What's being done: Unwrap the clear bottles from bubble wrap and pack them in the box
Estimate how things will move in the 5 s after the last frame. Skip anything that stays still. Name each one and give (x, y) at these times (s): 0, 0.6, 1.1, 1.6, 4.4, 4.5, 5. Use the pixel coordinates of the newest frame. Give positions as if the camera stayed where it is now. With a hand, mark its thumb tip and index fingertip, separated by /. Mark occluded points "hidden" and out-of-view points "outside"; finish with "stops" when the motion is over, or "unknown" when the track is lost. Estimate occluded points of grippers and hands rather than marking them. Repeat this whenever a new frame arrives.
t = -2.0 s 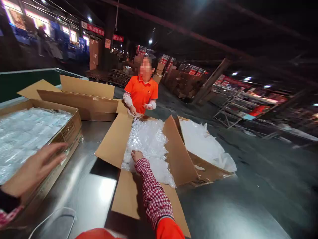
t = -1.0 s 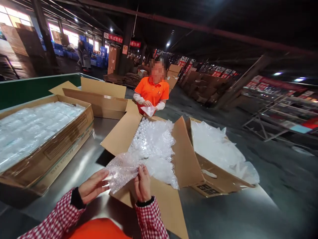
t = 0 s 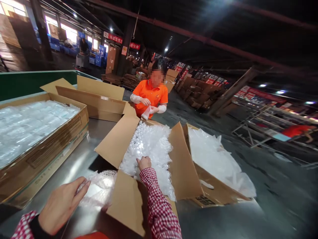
bubble wrap pouch: (99, 189) (101, 185) (94, 194) (92, 182) hidden hidden hidden
small clear bottle: hidden (130, 156) (93, 196) (91, 186) hidden hidden hidden
bubble wrap pouch: hidden hidden hidden hidden (133, 159) (133, 159) (132, 182)
left hand: (89, 183)/(87, 190) (94, 171)/(94, 176) (93, 177)/(88, 191) (80, 175)/(85, 178) (95, 122)/(95, 120) (101, 130)/(101, 127) (130, 170)/(132, 168)
right hand: (138, 157)/(139, 157) (137, 158)/(141, 152) (92, 197)/(86, 190) (97, 186)/(97, 175) (141, 157)/(139, 157) (144, 156)/(142, 156) (149, 165)/(148, 171)

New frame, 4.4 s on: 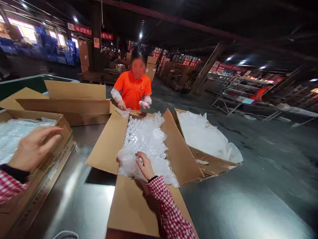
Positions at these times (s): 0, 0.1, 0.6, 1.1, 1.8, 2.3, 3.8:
bubble wrap pouch: (129, 163) (129, 163) (133, 190) (122, 213) (113, 206) (101, 211) (93, 196)
left hand: (69, 140)/(71, 136) (80, 148)/(81, 142) (126, 183)/(128, 178) (131, 221)/(122, 199) (108, 193)/(105, 201) (96, 183)/(98, 187) (59, 210)/(67, 210)
right hand: (136, 159)/(135, 159) (139, 158)/(138, 158) (146, 170)/(146, 175) unknown

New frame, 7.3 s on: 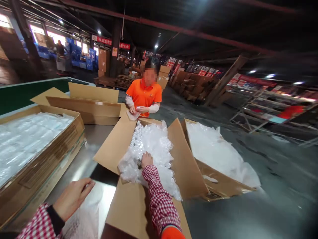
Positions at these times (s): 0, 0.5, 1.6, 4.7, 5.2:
bubble wrap pouch: (85, 214) (82, 190) (73, 194) hidden hidden
small clear bottle: hidden (135, 157) (87, 189) hidden hidden
bubble wrap pouch: hidden hidden hidden (118, 162) (124, 166)
left hand: (96, 181)/(91, 192) (93, 165)/(93, 170) (65, 190)/(65, 194) unknown
right hand: (143, 159)/(143, 154) (138, 160)/(142, 153) (92, 199)/(99, 185) (123, 165)/(124, 167) (125, 156)/(124, 157)

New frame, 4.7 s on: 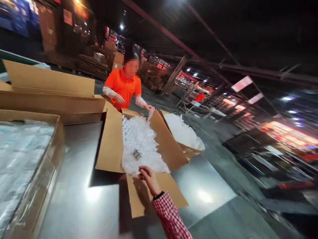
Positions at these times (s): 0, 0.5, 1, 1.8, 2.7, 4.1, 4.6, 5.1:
bubble wrap pouch: (131, 166) (133, 166) (152, 209) (146, 219) (134, 213) (128, 209) (123, 204) (117, 231)
small clear bottle: hidden hidden hidden hidden (145, 156) hidden (126, 219) outside
right hand: (140, 168)/(138, 168) (133, 157)/(131, 158) (162, 192)/(160, 195) (153, 200)/(147, 194) (143, 152)/(143, 153) unknown

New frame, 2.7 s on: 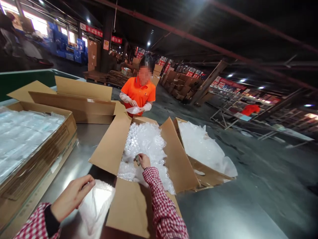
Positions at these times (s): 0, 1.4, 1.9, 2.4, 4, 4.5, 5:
bubble wrap pouch: (96, 206) (91, 199) (82, 188) (64, 207) hidden hidden hidden
small clear bottle: (138, 160) hidden (76, 201) (56, 228) hidden hidden hidden
bubble wrap pouch: hidden hidden hidden hidden hidden (122, 164) (125, 187)
left hand: (98, 185)/(92, 192) (94, 183)/(92, 189) (66, 184)/(69, 185) (38, 230)/(65, 194) unknown

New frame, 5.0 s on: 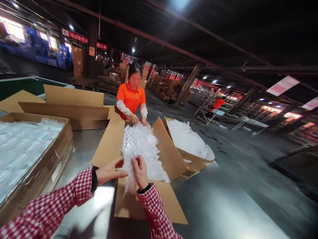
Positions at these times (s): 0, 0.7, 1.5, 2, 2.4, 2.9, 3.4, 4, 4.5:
bubble wrap pouch: (130, 176) (130, 185) (138, 172) (134, 164) (140, 167) hidden hidden hidden hidden
bubble wrap pouch: hidden hidden hidden hidden (137, 144) (142, 163) (130, 174) (126, 184) (121, 183)
left hand: (127, 173)/(128, 162) (131, 173)/(130, 178) (139, 179)/(135, 177) (130, 169)/(130, 164) (136, 163)/(134, 163) (137, 163)/(137, 156) (114, 172)/(104, 165) (119, 183)/(117, 187) (113, 170)/(112, 175)
right hand: (133, 158)/(133, 162) (139, 170)/(136, 170) (139, 174)/(139, 176) (134, 155)/(133, 152) (143, 144)/(141, 145) (147, 155)/(146, 156) (138, 172)/(138, 174) (127, 156)/(125, 158) (127, 152)/(128, 149)

